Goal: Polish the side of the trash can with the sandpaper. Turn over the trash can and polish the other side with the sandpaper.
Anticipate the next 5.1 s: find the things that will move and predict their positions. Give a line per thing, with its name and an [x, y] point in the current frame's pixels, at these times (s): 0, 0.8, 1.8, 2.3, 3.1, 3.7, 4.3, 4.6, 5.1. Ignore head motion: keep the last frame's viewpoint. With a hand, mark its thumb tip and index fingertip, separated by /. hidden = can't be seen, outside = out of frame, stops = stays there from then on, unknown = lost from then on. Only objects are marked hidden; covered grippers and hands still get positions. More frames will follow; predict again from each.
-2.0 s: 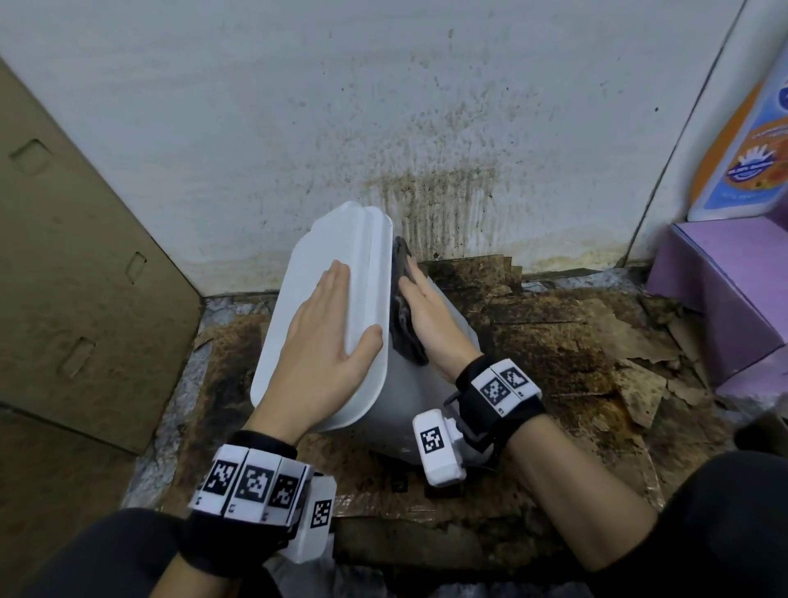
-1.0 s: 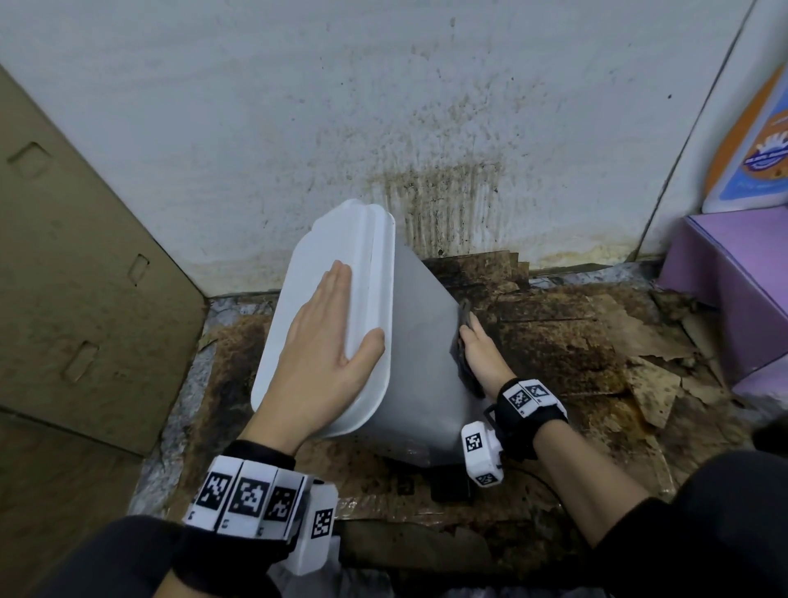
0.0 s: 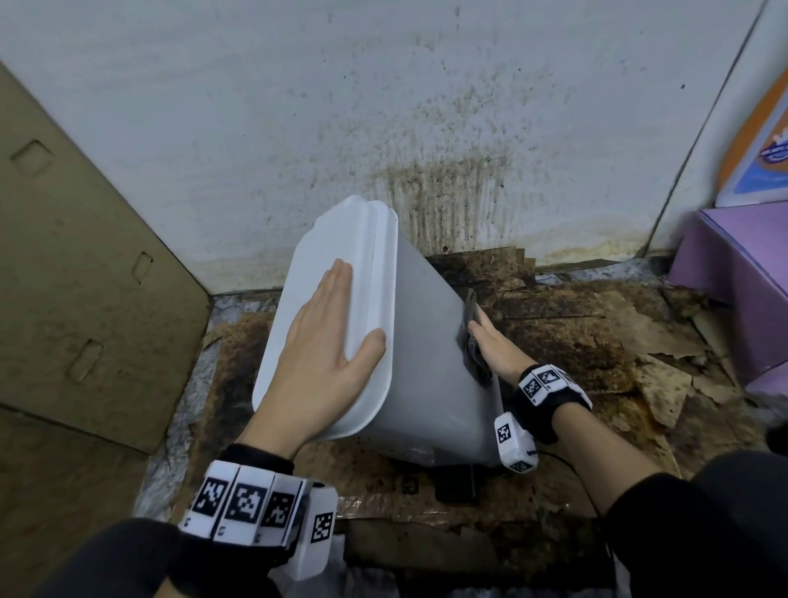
grey trash can with white lid: [369, 337] [369, 338] [371, 339] [368, 340] [372, 342] [374, 343] [391, 343] [427, 346] [463, 350]
dark folded sandpaper: [474, 337] [426, 298] [465, 359] [413, 345] [483, 397] [426, 324] [446, 293] [496, 293] [552, 303]
left hand: [377, 330]/[344, 261] [378, 329]/[344, 260] [381, 329]/[347, 261] [377, 330]/[343, 262] [383, 329]/[349, 261] [385, 327]/[351, 260] [401, 302]/[400, 263] [376, 314]/[409, 274] [424, 306]/[383, 266]
right hand: [468, 318]/[469, 296] [423, 272]/[429, 252] [474, 361]/[471, 326] [426, 371]/[421, 327] [479, 401]/[488, 375] [434, 333]/[438, 298] [428, 306]/[456, 248] [481, 299]/[488, 243] [510, 305]/[530, 246]

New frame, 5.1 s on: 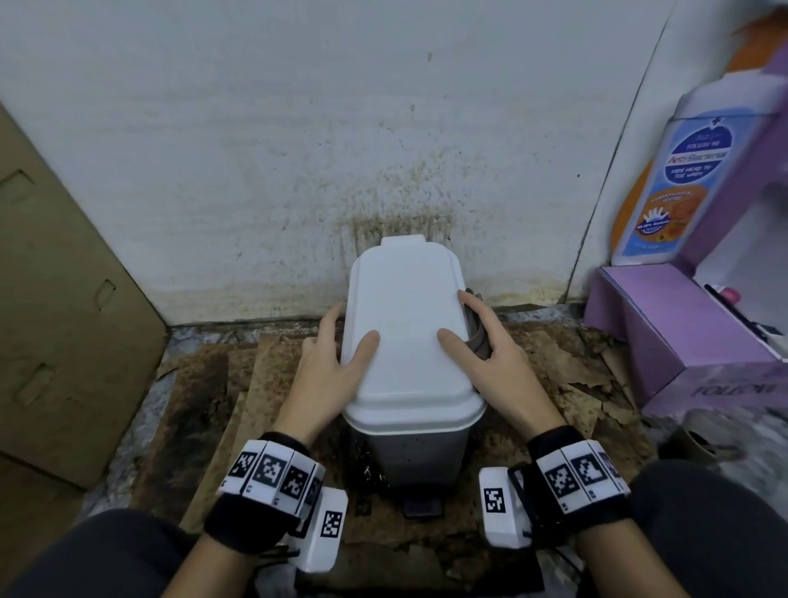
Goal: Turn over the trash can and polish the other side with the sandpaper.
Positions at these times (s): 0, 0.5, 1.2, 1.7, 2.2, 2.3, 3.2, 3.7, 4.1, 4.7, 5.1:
dark folded sandpaper: [475, 327] [476, 325] [478, 332] [463, 346] [483, 285] [485, 289] [506, 331] [536, 315] [528, 302] [536, 327] [541, 329]
left hand: [380, 328]/[348, 297] [401, 333]/[350, 306] [396, 334]/[367, 299] [379, 323]/[367, 292] [385, 350]/[316, 328] [384, 353]/[313, 337] [338, 311]/[306, 289] [337, 319]/[307, 303] [351, 329]/[310, 309] [327, 314]/[305, 287] [328, 318]/[307, 292]
right hand: [444, 327]/[461, 285] [439, 321]/[462, 278] [435, 328]/[469, 281] [421, 340]/[487, 303] [448, 275]/[483, 251] [449, 267]/[477, 246] [469, 313]/[522, 294] [518, 295]/[561, 288] [500, 281]/[510, 259] [504, 311]/[532, 287] [538, 313]/[561, 304]

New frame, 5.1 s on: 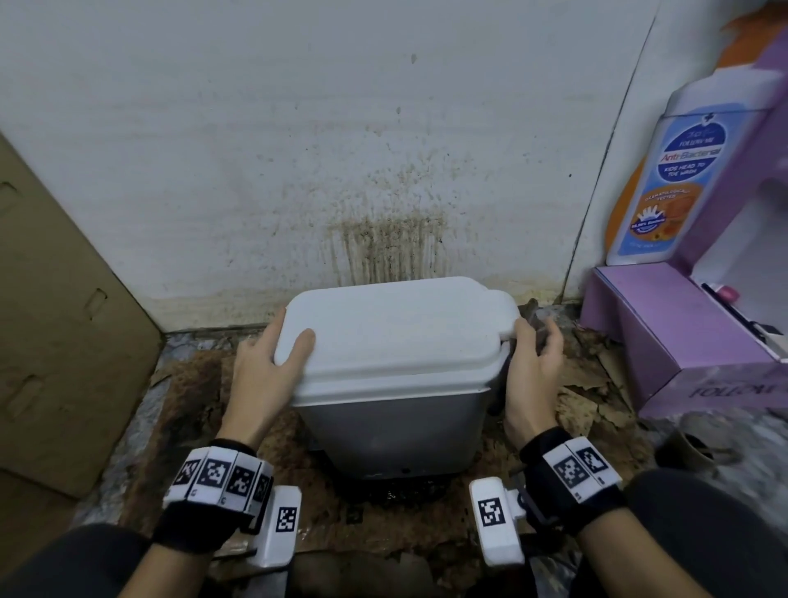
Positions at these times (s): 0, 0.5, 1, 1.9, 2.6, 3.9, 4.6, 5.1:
grey trash can with white lid: [394, 372] [363, 373] [322, 370] [300, 375] [298, 372] stops
dark folded sandpaper: [527, 335] [483, 316] [415, 319] [345, 338] [376, 361] [352, 345] [425, 387] [331, 336]
left hand: [308, 328]/[289, 300] [400, 305]/[399, 275] [389, 288]/[385, 250] [331, 289]/[328, 250] [330, 295]/[325, 254] [317, 292]/[317, 252] [315, 290]/[314, 253] [309, 291]/[309, 252]
right hand: [523, 319]/[548, 309] [487, 319]/[486, 296] [430, 302]/[435, 283] [352, 334]/[357, 297] [387, 357]/[393, 322] [364, 342]/[367, 303] [433, 385]/[434, 360] [350, 315]/[349, 284]

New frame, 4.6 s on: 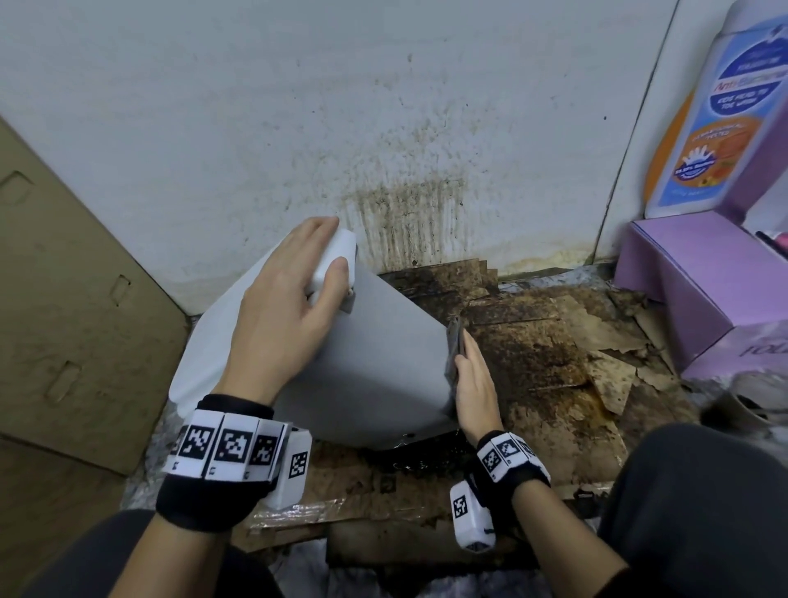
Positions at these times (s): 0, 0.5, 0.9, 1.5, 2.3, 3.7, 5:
grey trash can with white lid: [324, 349] [318, 347] [317, 348] [318, 349] [322, 351] [318, 354] [423, 348]
dark folded sandpaper: [454, 358] [354, 308] [398, 329] [394, 332] [458, 359] [382, 270] [555, 280]
left hand: [334, 259]/[330, 219] [328, 261]/[324, 219] [323, 259]/[319, 218] [334, 259]/[331, 218] [339, 262]/[335, 220] [346, 261]/[332, 235] [340, 309]/[309, 280]
right hand: [462, 355]/[462, 329] [372, 285]/[369, 252] [410, 323]/[406, 290] [408, 311]/[404, 280] [458, 364]/[466, 338] [391, 256]/[394, 221] [535, 275]/[527, 241]

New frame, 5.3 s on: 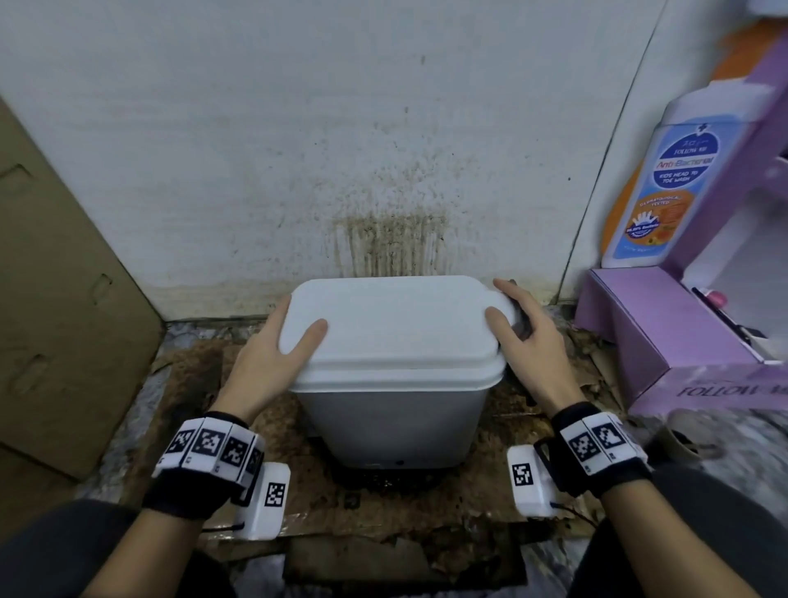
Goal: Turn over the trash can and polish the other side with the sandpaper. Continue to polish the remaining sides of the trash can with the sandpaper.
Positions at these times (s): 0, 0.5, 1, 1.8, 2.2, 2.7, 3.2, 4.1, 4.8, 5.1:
grey trash can with white lid: [396, 364] [392, 364] [391, 365] [396, 360] [399, 352] [398, 364] [379, 372] [318, 371] stops
dark folded sandpaper: [518, 318] [527, 357] [552, 310] [487, 310] [483, 341] [470, 370] [452, 347] [349, 353] [406, 414] [342, 389]
left hand: [324, 316]/[296, 286] [310, 290]/[281, 278] [338, 314]/[262, 315] [392, 343]/[301, 332] [352, 310]/[326, 278] [346, 320]/[351, 283] [345, 329]/[340, 294] [329, 349]/[305, 301] [315, 350]/[294, 301] [307, 351]/[286, 304]
right hand: [492, 308]/[497, 280] [509, 350]/[548, 330] [558, 317]/[566, 295] [455, 321]/[456, 285] [441, 339]/[489, 309] [456, 367]/[489, 344] [449, 347]/[445, 326] [352, 349]/[355, 323] [409, 409]/[414, 392] [355, 368]/[359, 339]

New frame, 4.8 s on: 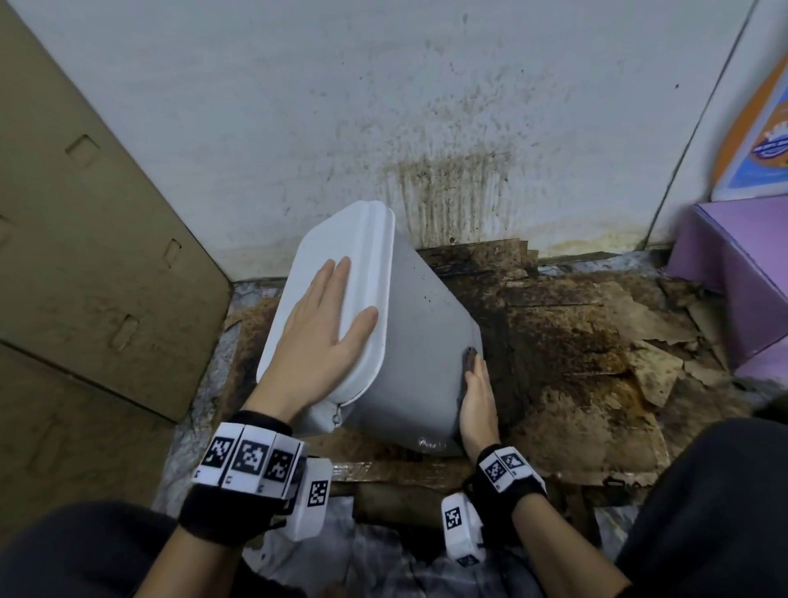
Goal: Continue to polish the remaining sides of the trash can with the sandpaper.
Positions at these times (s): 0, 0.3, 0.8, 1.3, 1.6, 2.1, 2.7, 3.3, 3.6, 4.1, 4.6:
dark folded sandpaper: [468, 372] [402, 347] [436, 376] [450, 385] [385, 328] [409, 317] [437, 330] [398, 296] [454, 338] [416, 320] [401, 319]
left hand: [372, 307]/[346, 255] [363, 308]/[339, 259] [348, 309]/[324, 262] [340, 310]/[318, 262] [347, 310]/[323, 261] [343, 312]/[323, 262] [344, 313]/[322, 263] [346, 313]/[325, 262] [347, 313]/[326, 259] [345, 314]/[323, 259] [337, 314]/[316, 261]
right hand: [471, 367]/[476, 349] [414, 325]/[417, 294] [448, 373]/[445, 337] [454, 375]/[464, 350] [395, 304]/[405, 277] [415, 308]/[416, 276] [440, 312]/[450, 295] [399, 282]/[401, 248] [451, 316]/[455, 295] [412, 297]/[424, 273] [405, 312]/[405, 274]

